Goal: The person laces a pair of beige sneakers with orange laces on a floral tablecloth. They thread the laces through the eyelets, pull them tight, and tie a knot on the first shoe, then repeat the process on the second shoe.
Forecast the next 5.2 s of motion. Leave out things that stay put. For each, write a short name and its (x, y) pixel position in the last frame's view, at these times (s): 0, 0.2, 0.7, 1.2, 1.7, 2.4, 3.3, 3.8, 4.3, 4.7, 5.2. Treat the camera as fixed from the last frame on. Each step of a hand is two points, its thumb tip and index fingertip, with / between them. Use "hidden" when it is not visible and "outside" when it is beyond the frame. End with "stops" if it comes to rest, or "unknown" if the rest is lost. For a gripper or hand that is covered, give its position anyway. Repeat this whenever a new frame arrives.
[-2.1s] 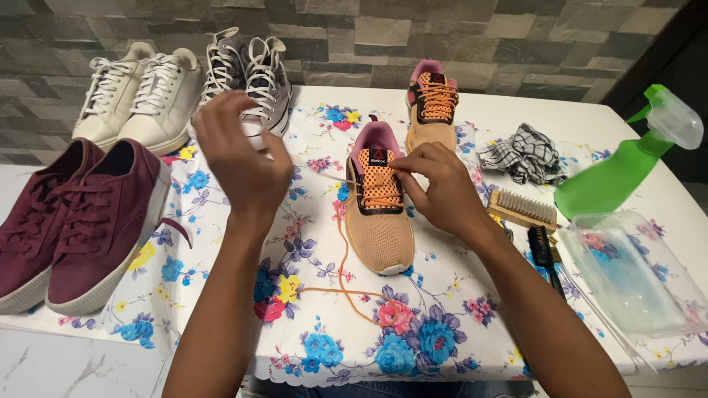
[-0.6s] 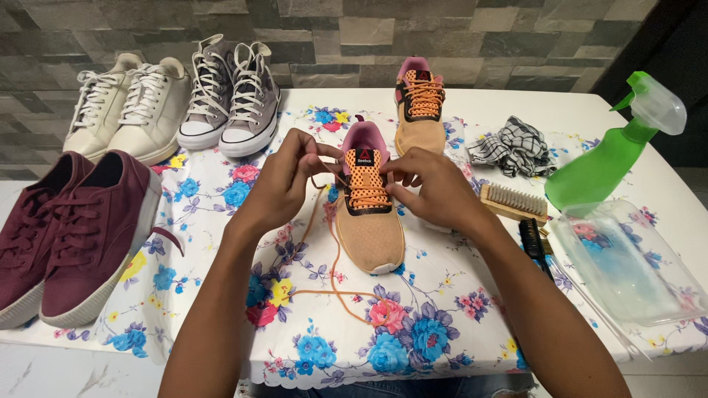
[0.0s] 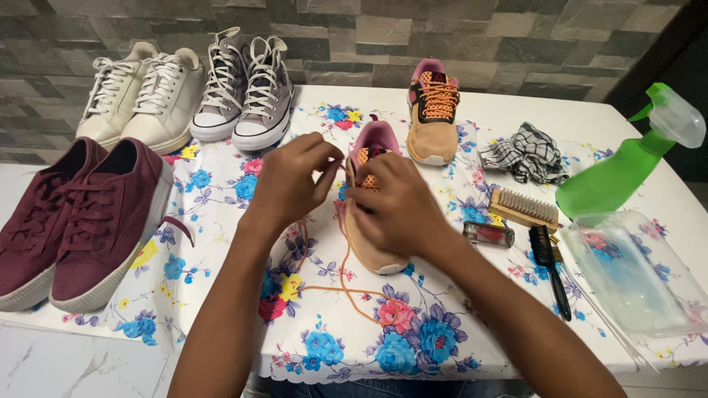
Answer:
orange shoelace: (341, 193) (342, 182) (388, 176) (396, 146) (396, 170) (388, 184) (386, 184) (387, 188) (390, 191) stops
left hand: (337, 162)/(336, 164) (335, 159)/(334, 161) (372, 189)/(381, 177) (330, 159)/(339, 154) (400, 172)/(407, 167) (381, 173)/(391, 153) (373, 186)/(374, 180) (384, 184)/(380, 182) (388, 189)/(383, 186) (392, 186)/(387, 188) (391, 189)/(386, 192)
right hand: (351, 209)/(352, 198) (347, 197)/(355, 195) (443, 121)/(440, 101) (517, 105)/(515, 91) (401, 160)/(400, 142) (411, 170)/(409, 176) (406, 174)/(393, 161) (400, 185)/(400, 188) stops

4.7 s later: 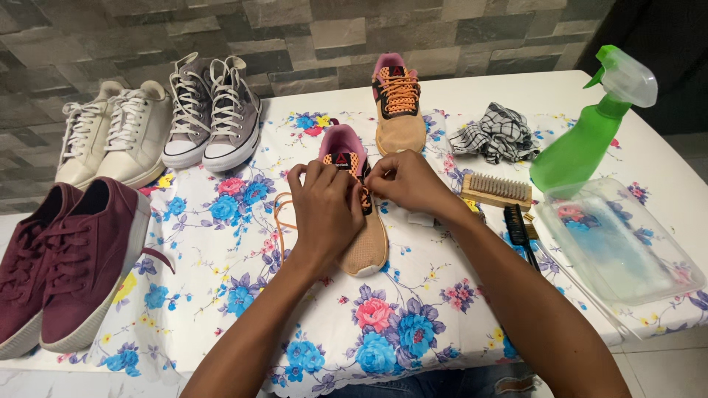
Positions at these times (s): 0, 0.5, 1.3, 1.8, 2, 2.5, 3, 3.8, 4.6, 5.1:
orange shoelace: (361, 191) (363, 192) (362, 190) (360, 180) (355, 181) (366, 179) (350, 188) (369, 184) (340, 190) (337, 190)
left hand: (358, 185)/(353, 188) (359, 188)/(354, 192) (359, 182)/(354, 181) (362, 171)/(365, 170) (362, 163)/(369, 160) (331, 194)/(340, 187) (305, 198)/(323, 189) (303, 187)/(313, 185) (316, 177)/(312, 173) (314, 186)/(312, 173)
right hand: (372, 185)/(369, 189) (370, 187)/(370, 186) (373, 176)/(371, 171) (364, 169)/(360, 161) (359, 182)/(351, 175) (533, 65)/(504, 69) (373, 190)/(373, 190) (405, 127)/(393, 117) (328, 163)/(333, 174) (342, 172)/(331, 170)

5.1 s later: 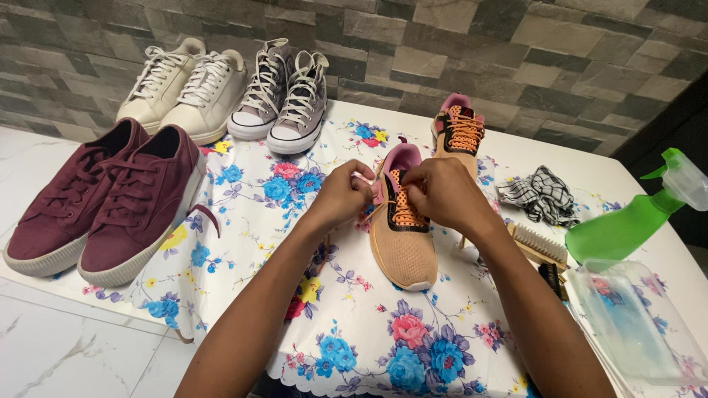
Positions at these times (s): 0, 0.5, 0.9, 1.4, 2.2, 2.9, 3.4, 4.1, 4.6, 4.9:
left hand: (377, 195)/(377, 182) (373, 200)/(381, 191) (381, 201)/(386, 191) (382, 201)/(384, 187) (386, 200)/(389, 193) (385, 202)/(384, 195) (381, 195)/(381, 187) (375, 198)/(380, 179) stops
right hand: (412, 189)/(401, 184) (395, 197)/(390, 195) (397, 199)/(391, 199) (396, 200)/(389, 192) (391, 201)/(384, 173) (397, 200)/(395, 152) (389, 199)/(387, 193) (393, 198)/(399, 196) stops

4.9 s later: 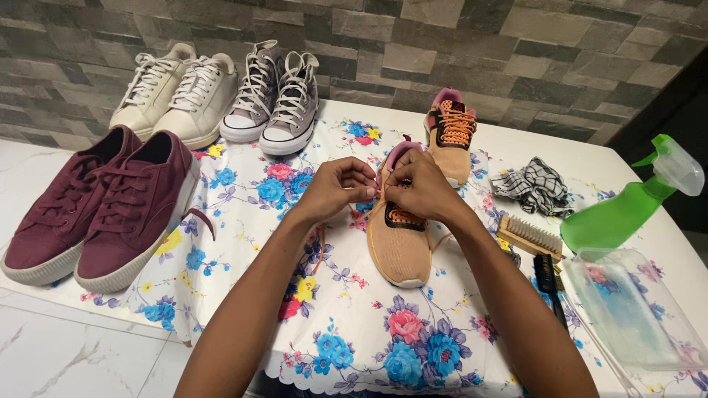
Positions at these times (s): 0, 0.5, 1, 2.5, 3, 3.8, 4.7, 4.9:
beige sneaker with pink lining: (399, 217) (394, 212) (367, 207) (389, 211) (392, 212) stops
orange shoelace: (381, 193) (382, 190) (367, 185) (358, 193) (366, 196) (374, 193) stops
left hand: (375, 193)/(373, 175) (369, 169)/(365, 159) (344, 150)/(345, 145) (283, 134)/(278, 110) (363, 174)/(364, 176) (360, 182)/(365, 179) (364, 183)/(369, 187) (363, 189)/(364, 188)
right hand: (382, 194)/(389, 195) (397, 180)/(381, 177) (394, 179)/(390, 164) (366, 197)/(366, 172) (377, 233)/(373, 160) (419, 181)/(415, 179) (408, 184)/(403, 186) (407, 180)/(408, 191)

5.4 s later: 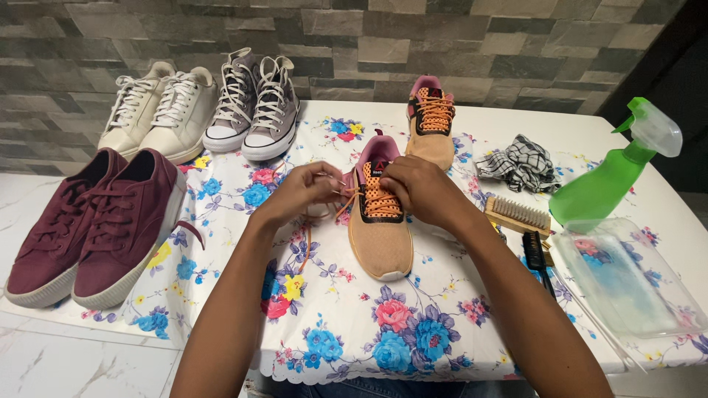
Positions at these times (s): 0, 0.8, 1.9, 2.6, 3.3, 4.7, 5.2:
orange shoelace: (356, 193) (342, 193) (374, 166) (381, 155) (376, 192) (389, 183) (378, 156)
left hand: (338, 182)/(344, 181) (342, 183)/(343, 184) (364, 175)/(372, 178) (349, 145)/(341, 146) (331, 151)/(322, 142) (392, 190)/(395, 186) (328, 154)/(321, 144)
right hand: (384, 177)/(385, 186) (342, 194)/(344, 175) (376, 127)/(366, 132) (420, 143)/(421, 138) (407, 187)/(404, 190) (394, 176)/(383, 168) (444, 155)/(439, 162)

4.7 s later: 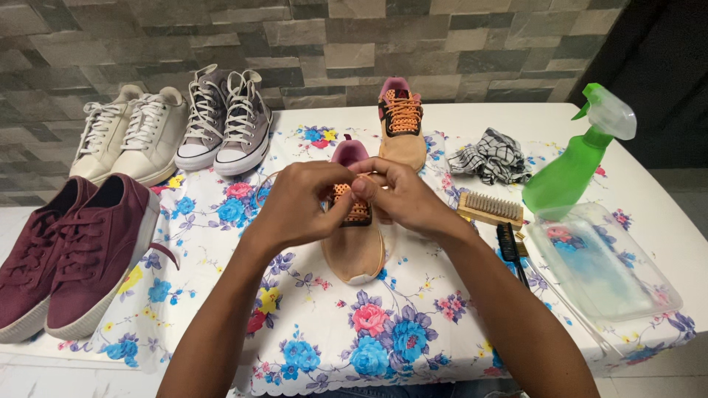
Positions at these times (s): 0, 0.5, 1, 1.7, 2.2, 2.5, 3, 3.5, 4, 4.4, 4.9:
orange shoelace: (351, 188) (339, 162) (343, 195) (360, 203) (360, 201) (364, 202) (364, 202) (364, 198) stops
left hand: (352, 196)/(355, 191) (287, 165)/(281, 156) (346, 177)/(344, 176) (359, 184)/(366, 182) (353, 190)/(362, 187) (361, 190)/(366, 188) (360, 189)/(358, 190) (357, 195)/(355, 195) (360, 193)/(358, 197) (359, 186)/(355, 171) (367, 193)/(361, 194)
right hand: (354, 182)/(346, 173) (404, 156)/(400, 163) (375, 162)/(386, 168) (373, 184)/(377, 186) (379, 189)/(377, 186) (380, 189)/(379, 185) (377, 187)/(378, 185) (380, 198)/(376, 180) (368, 201)/(365, 183) (371, 193)/(367, 184) (384, 201)/(382, 181)

